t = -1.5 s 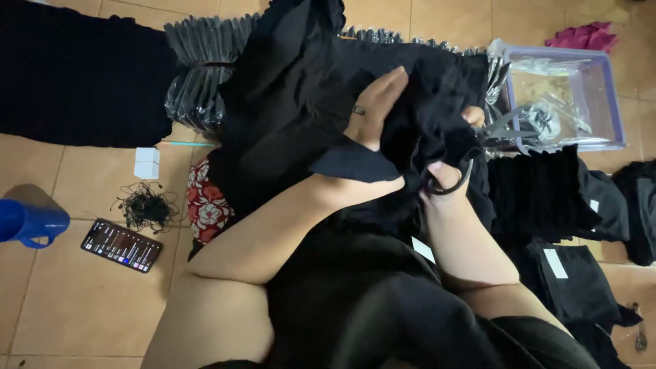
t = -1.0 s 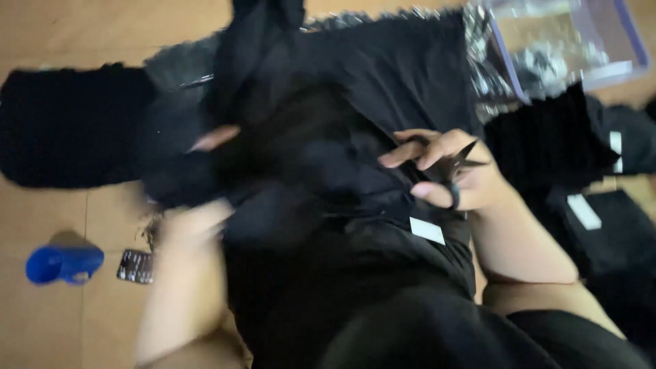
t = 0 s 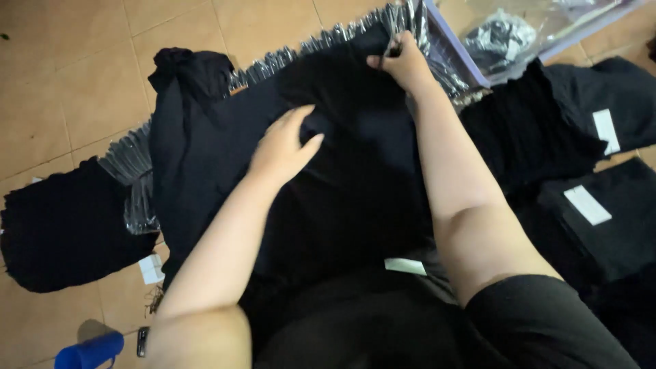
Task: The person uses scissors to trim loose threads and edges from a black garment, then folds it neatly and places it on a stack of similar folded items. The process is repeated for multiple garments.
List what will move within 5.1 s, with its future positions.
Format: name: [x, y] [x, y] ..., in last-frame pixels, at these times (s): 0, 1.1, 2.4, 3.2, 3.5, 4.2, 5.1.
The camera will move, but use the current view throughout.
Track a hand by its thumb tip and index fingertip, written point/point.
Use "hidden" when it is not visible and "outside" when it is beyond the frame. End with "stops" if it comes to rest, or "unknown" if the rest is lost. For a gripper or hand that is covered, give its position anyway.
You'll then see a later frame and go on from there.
black-handled scissors: [394, 43] [380, 38] [369, 53] [375, 46] [365, 50] [425, 31] [393, 38]
black garment: [282, 179] [240, 135] [237, 127] stops
left hand: [318, 136]/[312, 106] [357, 45]/[353, 38] [339, 35]/[337, 38] [335, 32]/[332, 32] [336, 35]/[336, 38] [354, 53]/[356, 59] [360, 56]/[355, 54]
right hand: [370, 61]/[394, 49] [359, 55]/[376, 28] [378, 69]/[371, 46] [370, 65]/[374, 41] [376, 69]/[369, 45] [408, 23]/[432, 21] [365, 53]/[381, 43]

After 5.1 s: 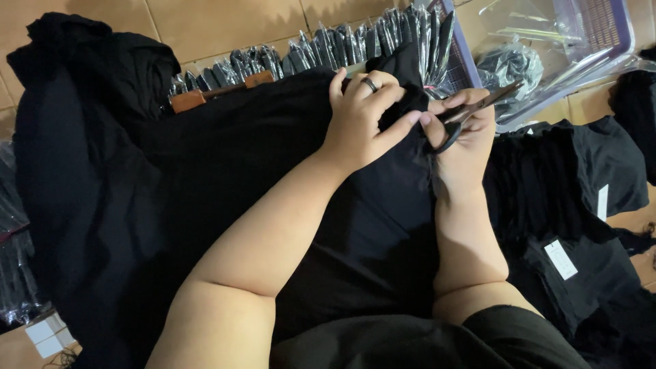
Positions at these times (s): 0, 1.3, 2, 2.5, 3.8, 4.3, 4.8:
black-handled scissors: [474, 108] [447, 131] [458, 123] [421, 115] [419, 119] [418, 117] [445, 116]
left hand: [416, 115]/[401, 103] [413, 109]/[414, 102] [395, 85]/[399, 82] [393, 84]/[396, 87] [398, 97]/[398, 95] [399, 99]/[396, 101] [400, 102]/[396, 103]
right hand: [423, 112]/[452, 107] [410, 120]/[434, 115] [424, 119]/[466, 107] [399, 134]/[428, 121] [410, 143]/[431, 116] [425, 141]/[430, 115] [423, 108]/[449, 99]

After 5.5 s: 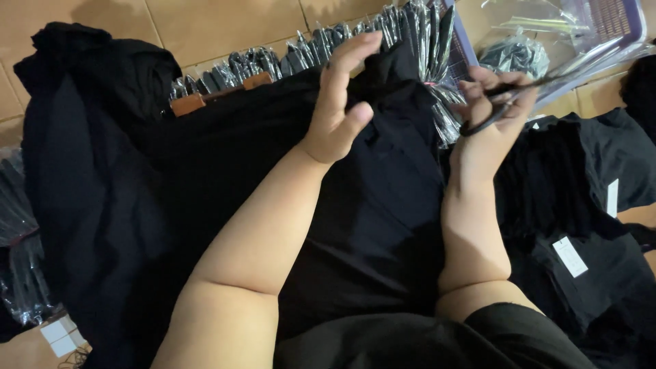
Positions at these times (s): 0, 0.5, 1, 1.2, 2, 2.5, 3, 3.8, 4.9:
black-handled scissors: [518, 92] [453, 99] [461, 86] [473, 96] [492, 103] [440, 134] [510, 110] [484, 94] [474, 90]
left hand: [365, 103]/[378, 44] [378, 119]/[367, 81] [364, 111]/[375, 112] [355, 117]/[376, 105] [367, 122]/[391, 94] [371, 121]/[391, 89] [365, 103]/[390, 118] [378, 119]/[390, 130] [357, 96]/[370, 110]
right hand: [475, 83]/[504, 81] [424, 114]/[447, 90] [421, 108]/[436, 89] [426, 109]/[454, 97] [434, 110]/[465, 102] [400, 134]/[423, 120] [460, 96]/[493, 106] [430, 109]/[456, 92] [433, 102]/[454, 95]

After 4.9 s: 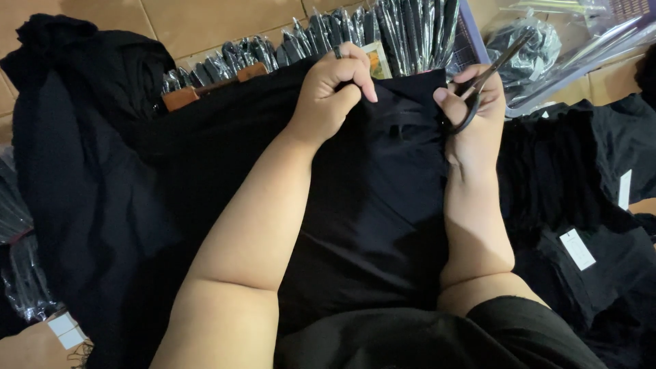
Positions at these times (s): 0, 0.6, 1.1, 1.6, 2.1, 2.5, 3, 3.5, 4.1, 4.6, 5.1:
black-handled scissors: [482, 79] [473, 76] [479, 75] [480, 76] [475, 77] [477, 75] [530, 99] [462, 100] [465, 102] [466, 96] [437, 106]
left hand: [357, 87]/[372, 102] [349, 75]/[343, 103] [365, 102]/[403, 71] [385, 101]/[390, 104] [383, 103]/[386, 108] [381, 102]/[386, 105] [384, 94]/[404, 89] [401, 115]/[408, 91] [395, 102]/[406, 101] [403, 107]/[405, 95] [383, 76]/[390, 77]
right hand: [438, 92]/[460, 84] [430, 90]/[453, 83] [445, 79]/[455, 80] [446, 87]/[454, 80] [436, 86]/[454, 84] [439, 82]/[453, 83] [485, 84]/[523, 81] [410, 109]/[445, 95] [409, 105]/[446, 94] [406, 95]/[443, 90] [408, 119]/[432, 112]

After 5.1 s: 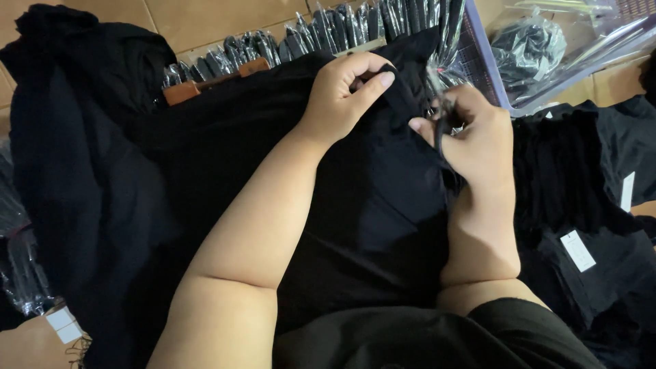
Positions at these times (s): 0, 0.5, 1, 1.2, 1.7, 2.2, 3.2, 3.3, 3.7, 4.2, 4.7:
black-handled scissors: [443, 107] [425, 110] [486, 83] [503, 76] [524, 83] [550, 94] [359, 219] [345, 228] [265, 321] [236, 352] outside
black garment: [220, 184] [221, 185] [220, 184] [221, 184] [221, 186] [223, 190] [272, 272] [261, 289] [252, 318] [256, 337] outside
left hand: [390, 75]/[396, 76] [393, 86]/[399, 85] [394, 82]/[395, 85] [395, 80]/[400, 82] [349, 72]/[356, 102] [372, 76]/[391, 21] outside/[119, 357] outside/[129, 361] outside outside outside
right hand: [413, 119]/[438, 112] [399, 132]/[422, 120] [453, 82]/[469, 80] [467, 79]/[479, 58] [504, 98]/[481, 91] [542, 106]/[544, 73] [362, 182]/[377, 160] [316, 240]/[318, 218] [262, 348]/[252, 309] [230, 364]/[227, 347] outside

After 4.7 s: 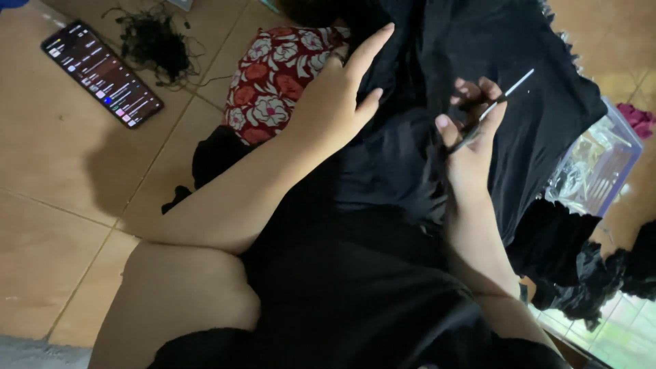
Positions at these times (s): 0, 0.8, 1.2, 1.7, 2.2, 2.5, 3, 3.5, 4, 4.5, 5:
black-handled scissors: [490, 109] [458, 105] [404, 93] [380, 81] [372, 90] [394, 78] [390, 77] [444, 64] [422, 71] [384, 70] [381, 69]
black garment: [451, 103] [441, 97] [441, 100] [448, 99] [453, 99] [452, 98] [455, 99] [452, 98] [454, 97] [465, 99] [470, 97]
left hand: [378, 91]/[388, 27] [344, 53]/[338, 57] [339, 44]/[342, 48] [346, 36]/[340, 41] [343, 31]/[341, 40] [346, 36]/[345, 37] [347, 40]/[350, 44] [333, 24]/outside [341, 39]/[339, 43] [338, 16]/[346, 46] [346, 22]/[352, 45]
right hand: [439, 117]/[480, 87] [441, 126]/[462, 100] [409, 124]/[412, 90] [388, 114]/[390, 74] [385, 111]/[377, 81] [402, 114]/[408, 73] [401, 105]/[397, 71] [436, 95]/[445, 64] [423, 108]/[426, 70] [394, 107]/[395, 67] [392, 102]/[391, 65]

